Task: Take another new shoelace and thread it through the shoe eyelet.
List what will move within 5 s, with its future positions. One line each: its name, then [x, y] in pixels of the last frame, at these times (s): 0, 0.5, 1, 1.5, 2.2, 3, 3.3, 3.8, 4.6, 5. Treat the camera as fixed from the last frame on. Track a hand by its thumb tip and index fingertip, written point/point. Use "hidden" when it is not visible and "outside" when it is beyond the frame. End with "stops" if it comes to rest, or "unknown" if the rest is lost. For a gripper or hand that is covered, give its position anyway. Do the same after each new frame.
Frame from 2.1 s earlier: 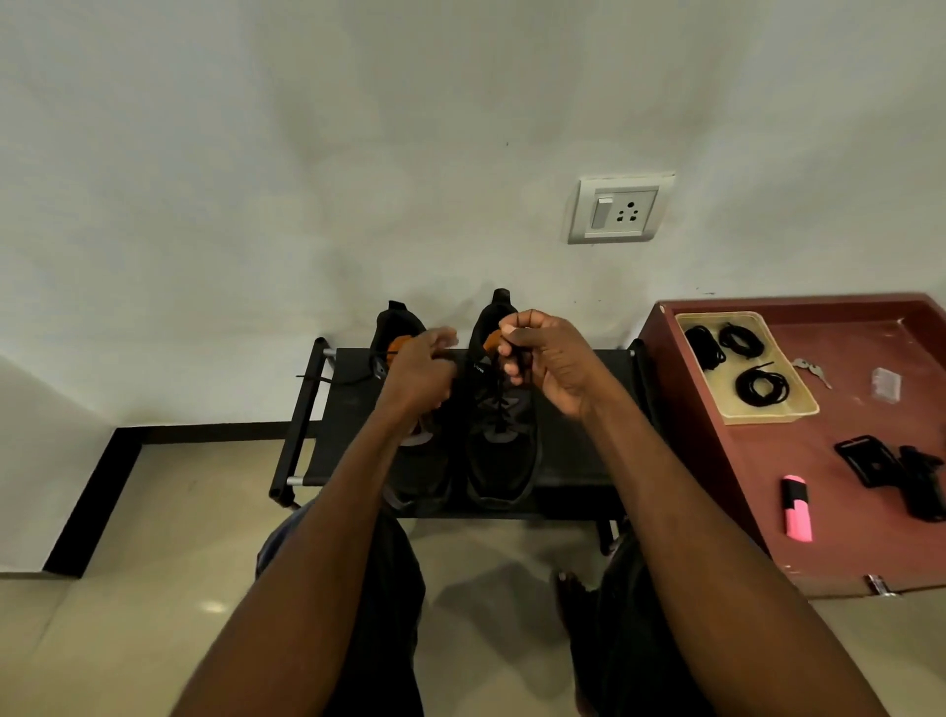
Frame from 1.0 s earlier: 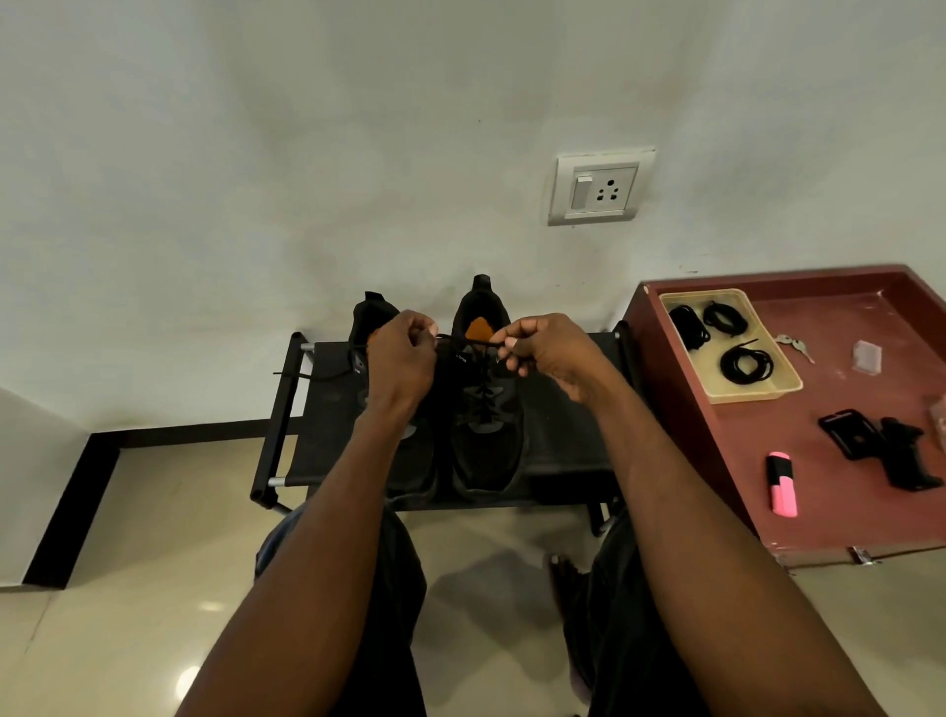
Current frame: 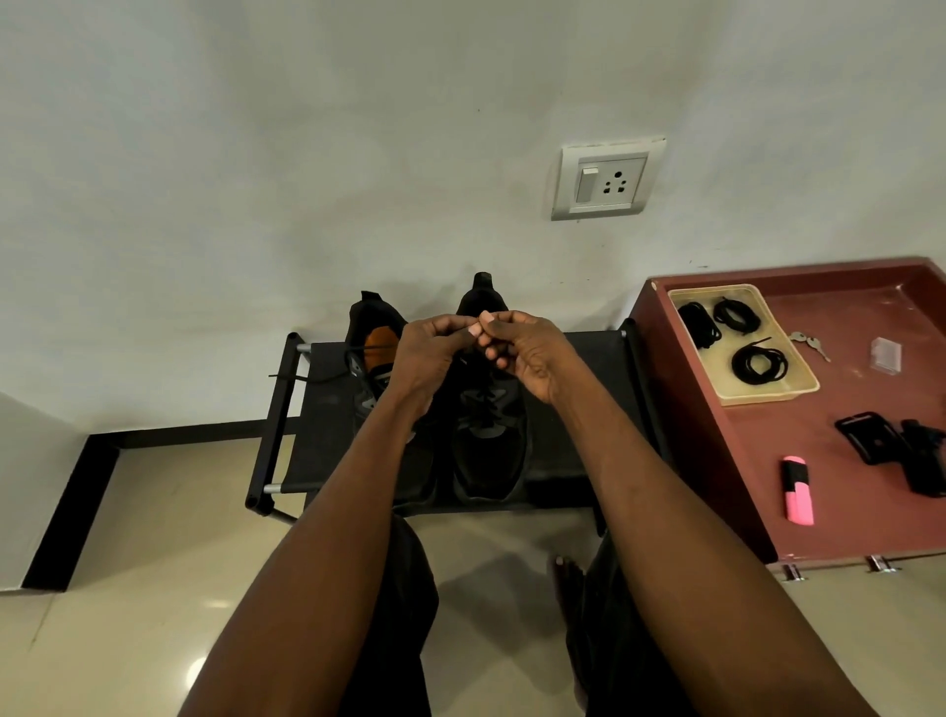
black shoelace: [479, 343] [493, 357] [500, 359] [499, 365] [497, 368] [494, 364] [495, 365] [492, 363] stops
left hand: [477, 330]/[482, 328] [476, 345]/[480, 344] [479, 346]/[481, 348] [477, 372]/[495, 365] [492, 385]/[495, 329] [482, 374]/[482, 355] [482, 372]/[486, 354] [481, 372]/[489, 355] [477, 360]/[484, 356] [477, 361]/[485, 349]
right hand: [482, 317]/[480, 329] [508, 358]/[490, 348] [519, 366]/[495, 346] [514, 367]/[513, 352] [511, 358]/[505, 367] [499, 365]/[504, 371] [501, 361]/[505, 371] [500, 366]/[498, 365] [500, 368]/[496, 374] [497, 356]/[498, 375]

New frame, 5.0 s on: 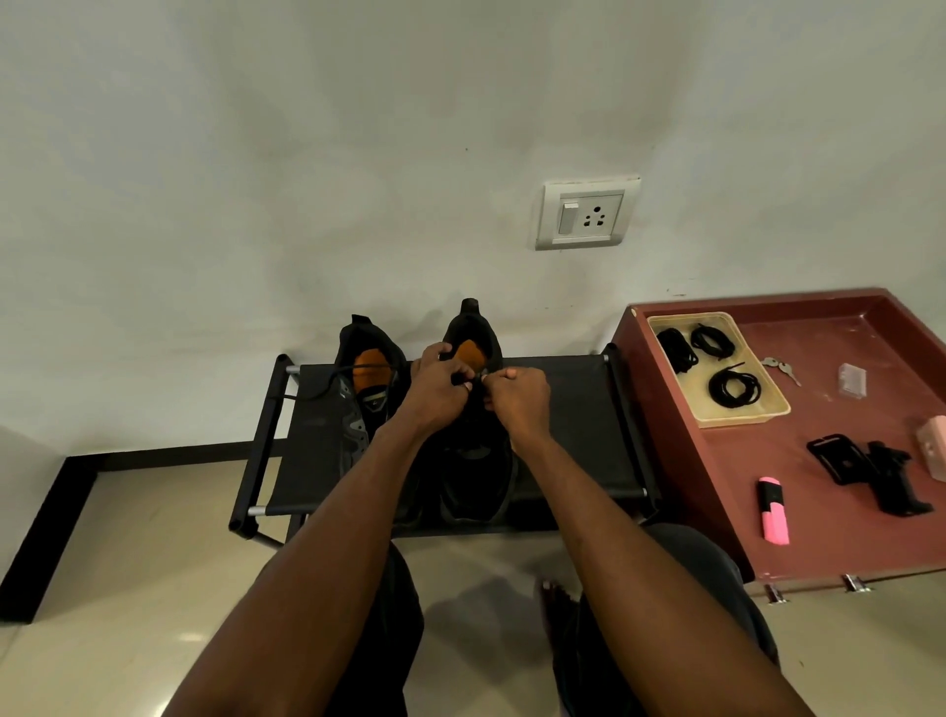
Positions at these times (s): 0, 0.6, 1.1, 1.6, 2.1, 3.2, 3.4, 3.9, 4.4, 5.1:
black shoelace: [480, 380] [485, 375] [503, 377] [481, 381] [490, 340] [496, 341] [496, 334] [518, 370] [463, 385] [471, 396]
left hand: [464, 384]/[472, 373] [464, 386]/[477, 358] [498, 402]/[484, 378] [474, 398]/[459, 372] [479, 400]/[463, 369] [479, 402]/[463, 365] [478, 402]/[462, 365] [479, 393]/[460, 352] [428, 364]/[435, 383] [386, 337]/[401, 357]
right hand: [484, 380]/[485, 398] [493, 373]/[500, 391] [520, 357]/[512, 370] [488, 379]/[488, 385] [516, 295]/[508, 294] [514, 328]/[512, 328] [509, 311]/[517, 316] [576, 348]/[584, 340] [488, 373]/[495, 381] [528, 359]/[536, 357]

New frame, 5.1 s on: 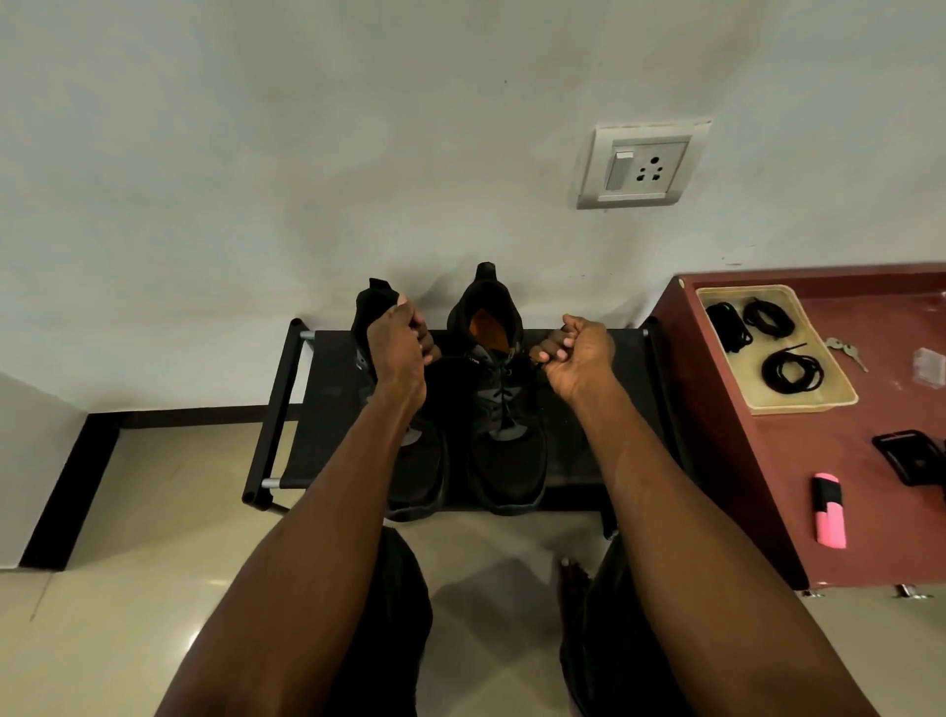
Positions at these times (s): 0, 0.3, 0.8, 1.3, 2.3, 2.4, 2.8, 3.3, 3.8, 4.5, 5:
black shoelace: [497, 370] [498, 369] [498, 373] [513, 355] [497, 197] [493, 204] [487, 192] [477, 200] [480, 199] [470, 207] [491, 201]
left hand: [406, 302]/[421, 325] [396, 297]/[411, 320] [449, 319]/[445, 355] [444, 270]/[459, 272] outside outside outside outside outside outside outside
right hand: [560, 331]/[570, 330] [571, 339]/[578, 329] [552, 324]/[555, 342] [564, 252]/[552, 259] outside outside outside outside outside [459, 12]/outside outside

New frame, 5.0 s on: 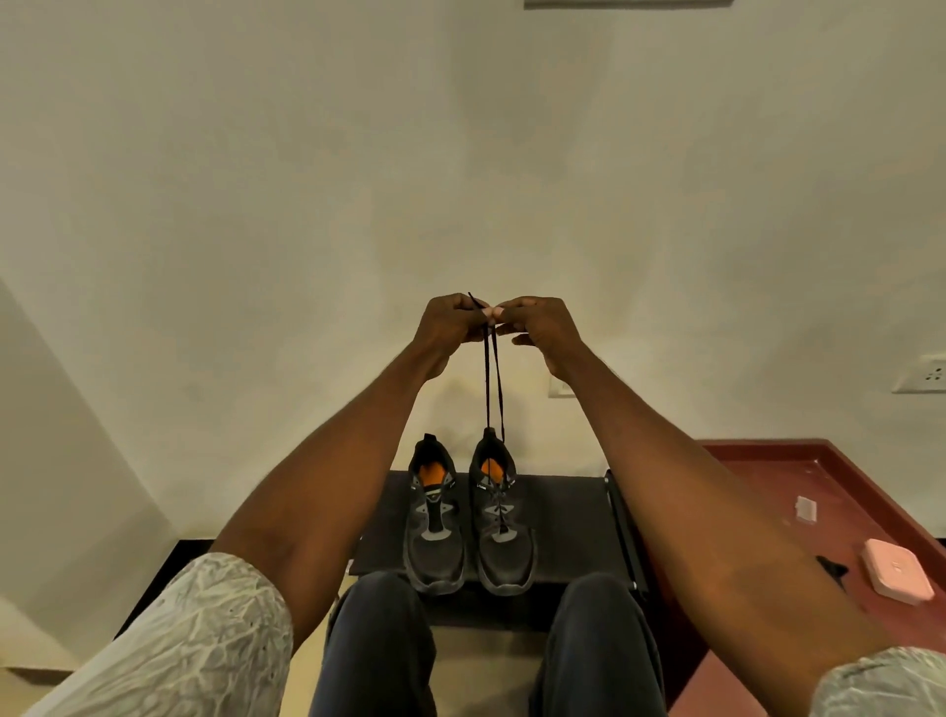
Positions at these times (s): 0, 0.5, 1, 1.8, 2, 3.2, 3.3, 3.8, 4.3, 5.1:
black shoelace: [495, 393] [492, 391] [491, 392] [491, 387] [496, 388] [498, 437] [498, 439] [498, 484] [496, 492] [502, 484]
left hand: [487, 315]/[487, 316] [489, 312]/[487, 309] [480, 316]/[477, 324] [495, 302]/[495, 312] [488, 295]/[497, 306] [431, 418]/[439, 422] [429, 425]/[441, 425] [398, 450]/[408, 461] [483, 489]/[477, 462] [472, 469]/[479, 470]
right hand: [497, 314]/[494, 317] [494, 321]/[489, 326] [500, 324]/[498, 324] [496, 295]/[507, 309] [505, 295]/[510, 309] [567, 423]/[559, 426] [570, 429]/[566, 430] [593, 449]/[590, 462] [493, 494]/[508, 481] [522, 459]/[524, 464]

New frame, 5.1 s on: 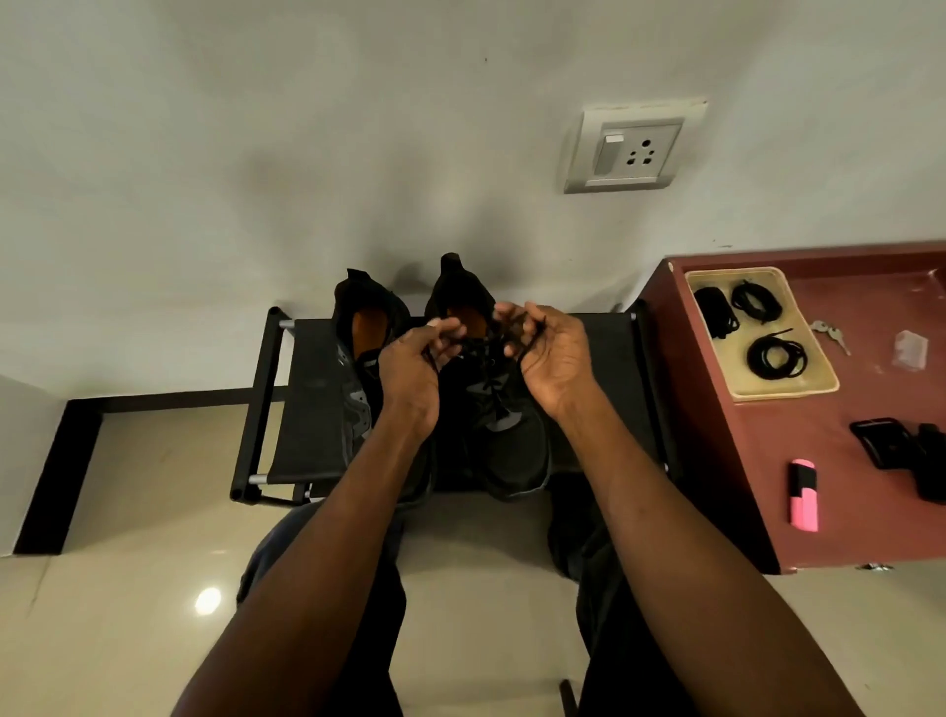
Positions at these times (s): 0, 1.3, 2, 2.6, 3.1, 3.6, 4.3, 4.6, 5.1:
black shoelace: [489, 355] [489, 312] [491, 313] [495, 305] [496, 323] [494, 323] [485, 310] [479, 324] [484, 320]
left hand: [438, 331]/[450, 334] [467, 301]/[488, 286] [470, 294]/[460, 296] [482, 305]/[481, 297] [491, 315]/[496, 306] [494, 316]/[494, 311] [477, 297]/[474, 307] [470, 303]/[464, 318] [479, 303]/[475, 338]
right hand: [522, 312]/[527, 324] [507, 291]/[486, 283] [508, 294]/[514, 283] [502, 304]/[499, 293] [495, 308]/[502, 296] [489, 320]/[489, 306] [486, 325]/[479, 321] [484, 334]/[487, 329] [491, 315]/[494, 315]

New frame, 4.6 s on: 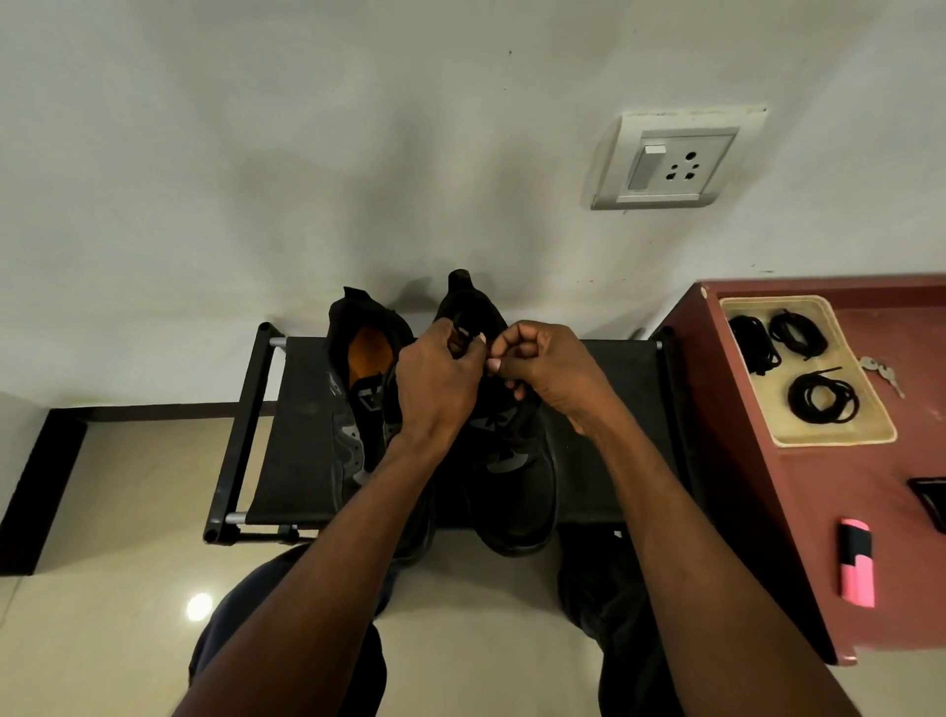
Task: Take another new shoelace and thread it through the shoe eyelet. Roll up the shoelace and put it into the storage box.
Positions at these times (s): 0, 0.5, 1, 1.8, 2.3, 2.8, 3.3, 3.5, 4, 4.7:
black sneaker with orange insole: [498, 423] [498, 423] [498, 423] [498, 423] [498, 423] [498, 423] [498, 423] [498, 423] [498, 423] [524, 420]
black shoelace: [486, 355] [491, 350] [477, 349] [495, 374] [492, 370] [490, 378] [499, 375] [501, 377] [499, 402] [525, 399]
left hand: [477, 331]/[470, 347] [487, 332]/[481, 370] [475, 326]/[493, 349] [426, 331]/[439, 356] [412, 315]/[437, 324] [412, 316]/[419, 349] [414, 315]/[424, 345] [416, 318]/[426, 348] [465, 425]/[457, 435] [517, 456]/[490, 405]
right hand: [492, 367]/[495, 360] [500, 344]/[503, 344] [469, 340]/[481, 339] [559, 366]/[558, 379] [558, 343]/[552, 346] [564, 342]/[570, 346] [591, 351]/[597, 349] [593, 358]/[595, 355] [548, 400]/[549, 412] [534, 427]/[543, 419]

